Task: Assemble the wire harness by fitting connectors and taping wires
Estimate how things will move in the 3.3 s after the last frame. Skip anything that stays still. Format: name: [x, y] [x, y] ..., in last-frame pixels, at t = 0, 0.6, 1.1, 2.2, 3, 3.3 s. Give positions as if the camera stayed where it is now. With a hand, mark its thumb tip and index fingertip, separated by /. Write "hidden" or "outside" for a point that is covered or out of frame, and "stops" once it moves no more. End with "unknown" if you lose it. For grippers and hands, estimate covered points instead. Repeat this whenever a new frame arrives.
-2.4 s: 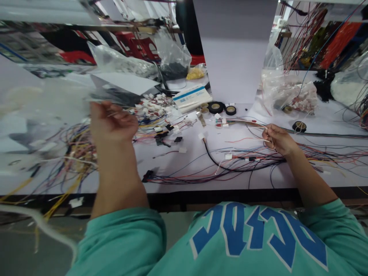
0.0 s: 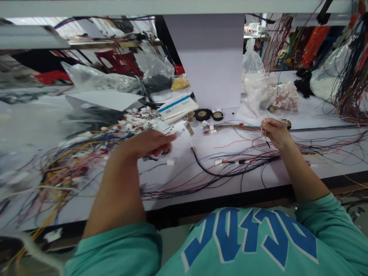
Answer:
thin white wires: [265, 126] [245, 131] [250, 135] [246, 134] [245, 128] [244, 126]
right hand: [260, 125]/[264, 125] [256, 131]/[260, 132] [257, 134]/[259, 134] [264, 138]/[263, 139] [258, 132]/[263, 135] [255, 135]/[260, 137]

